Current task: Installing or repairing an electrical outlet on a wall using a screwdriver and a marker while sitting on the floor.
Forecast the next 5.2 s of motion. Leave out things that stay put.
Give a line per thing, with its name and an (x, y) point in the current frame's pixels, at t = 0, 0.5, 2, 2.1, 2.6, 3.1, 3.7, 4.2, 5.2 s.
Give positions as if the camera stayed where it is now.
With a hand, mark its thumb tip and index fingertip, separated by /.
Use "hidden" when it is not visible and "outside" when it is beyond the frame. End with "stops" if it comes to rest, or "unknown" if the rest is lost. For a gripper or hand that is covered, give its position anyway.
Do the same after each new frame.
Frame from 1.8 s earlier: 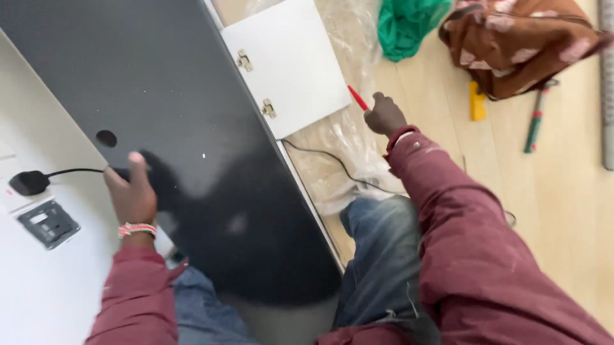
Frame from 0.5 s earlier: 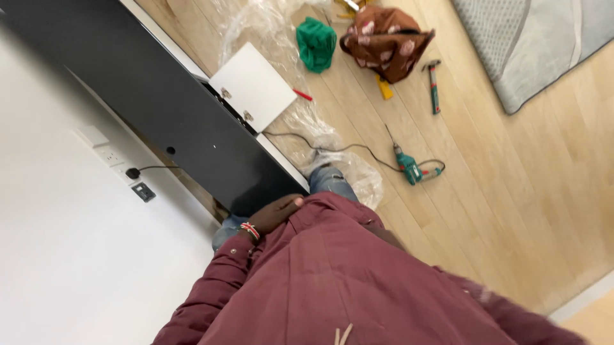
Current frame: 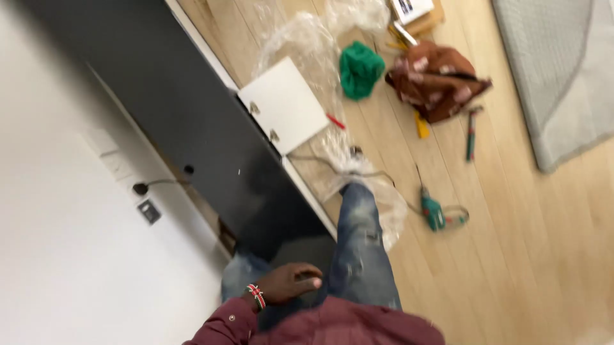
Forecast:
black and orange screwdriver: hidden hidden (293, 181) (300, 179) (317, 152) (258, 193) (183, 190) (194, 199) (192, 194)
black cabinet with white doors: (192, 129) (192, 129) (237, 170) (244, 169) (254, 139) (214, 128) stops
left hand: (320, 282)/(323, 278) (261, 145)/(226, 142) (233, 232)/(233, 240) (241, 231)/(239, 238) (272, 204)/(265, 204) (238, 179)/(254, 177) (152, 203)/(157, 190) (153, 212)/(149, 204) (153, 211)/(149, 202)
right hand: (401, 186)/(400, 187) (394, 45)/(390, 41) (282, 152)/(288, 166) (287, 146)/(293, 161) (302, 116)/(309, 132) (225, 175)/(243, 188) (189, 198)/(184, 190) (203, 199)/(202, 192) (196, 189)/(200, 187)

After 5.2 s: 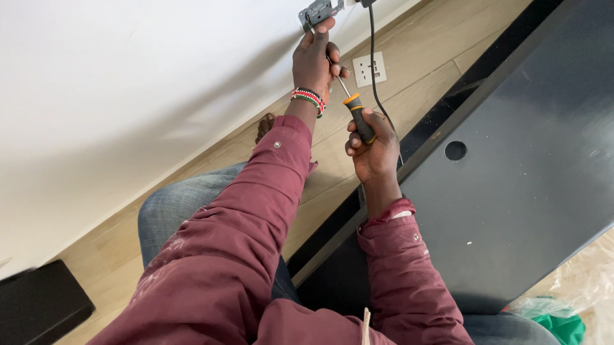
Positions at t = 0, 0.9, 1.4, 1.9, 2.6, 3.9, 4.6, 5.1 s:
black and orange screwdriver: (351, 100) (349, 94) (344, 95) (347, 99) (349, 92) (337, 95) (351, 88) (350, 88)
left hand: (322, 27)/(336, 20) (322, 41)/(348, 61) (314, 38)/(341, 57) (313, 36)/(341, 63) (306, 41)/(348, 66) (321, 48)/(334, 81) (377, 72)/(378, 105) (360, 91)/(373, 86)
right hand: (367, 112)/(367, 117) (349, 113)/(361, 113) (342, 124)/(356, 123) (366, 122)/(365, 122) (356, 123)/(371, 119) (369, 115)/(349, 134) (368, 118)/(384, 112) (370, 116)/(379, 111)

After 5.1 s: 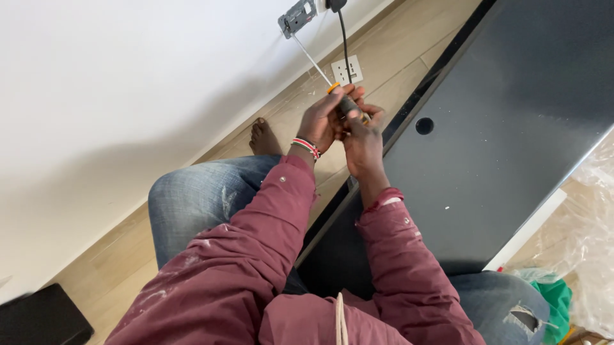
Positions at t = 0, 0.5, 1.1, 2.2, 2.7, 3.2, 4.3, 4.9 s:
black and orange screwdriver: (333, 87) (333, 92) (334, 92) (329, 94) (330, 97) (331, 96) (350, 94) (360, 75)
left hand: (342, 88)/(354, 85) (343, 91)/(358, 92) (347, 96)/(341, 99) (334, 100)/(348, 94) (342, 94)/(340, 100) (347, 99)/(336, 108) (361, 93)/(359, 93) (372, 74)/(369, 72)
right hand: (353, 110)/(361, 106) (353, 108)/(359, 112) (349, 114)/(362, 108) (356, 112)/(348, 123) (340, 121)/(355, 114) (342, 122)/(360, 112) (376, 114)/(374, 124) (385, 92)/(377, 104)

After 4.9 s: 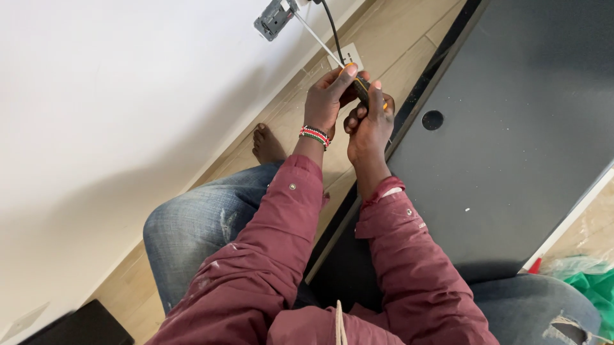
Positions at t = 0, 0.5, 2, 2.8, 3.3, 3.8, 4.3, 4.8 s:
left hand: (360, 67)/(358, 65) (359, 65)/(359, 63) (361, 66)/(359, 68) (356, 60)/(346, 73) (350, 61)/(358, 63) (338, 67)/(352, 56) (349, 64)/(354, 64) (349, 61)/(355, 63)
right hand: (377, 85)/(372, 98) (378, 83)/(372, 96) (382, 86)/(375, 97) (378, 83)/(350, 105) (372, 86)/(368, 91) (359, 94)/(369, 84) stops

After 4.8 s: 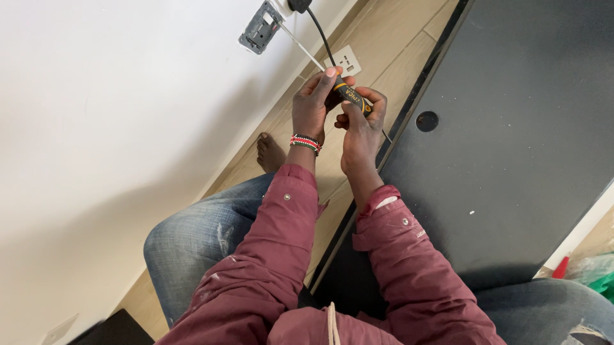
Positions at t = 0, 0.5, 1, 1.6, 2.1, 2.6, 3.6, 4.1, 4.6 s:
left hand: (336, 69)/(343, 69) (337, 70)/(329, 79) (336, 64)/(338, 68) (338, 62)/(344, 73) (335, 59)/(342, 72) (338, 68)/(339, 60) (346, 75)/(340, 80) (347, 77)/(342, 77) (351, 69)/(339, 72)
right hand: (348, 102)/(358, 92) (366, 92)/(352, 106) (353, 93)/(351, 90) (374, 92)/(351, 101) (360, 90)/(361, 94) (365, 92)/(357, 104) (350, 93)/(367, 87) (347, 97)/(369, 92) (354, 97)/(370, 91)

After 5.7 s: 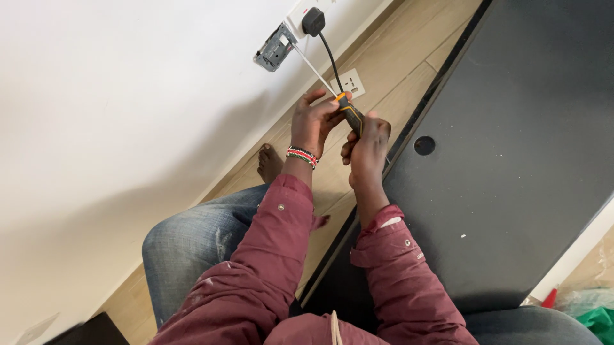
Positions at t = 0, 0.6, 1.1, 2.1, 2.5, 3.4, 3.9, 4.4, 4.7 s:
black and orange screwdriver: (340, 97) (339, 96) (342, 99) (342, 99) (340, 102) (340, 98) (353, 102) stops
left hand: (344, 98)/(327, 87) (349, 86)/(334, 88) (350, 92)/(337, 91) (348, 94)/(331, 89) (347, 91)/(335, 94) (336, 103)/(337, 83) (260, 51)/(278, 56) (276, 58)/(286, 61) (274, 60)/(283, 66)
right hand: (371, 114)/(365, 122) (354, 128)/(376, 115) (356, 120)/(376, 117) (360, 117)/(376, 114) (353, 128)/(367, 117) (366, 113)/(363, 122) (369, 128)/(380, 124) (374, 129)/(378, 128) (379, 127)/(379, 127)

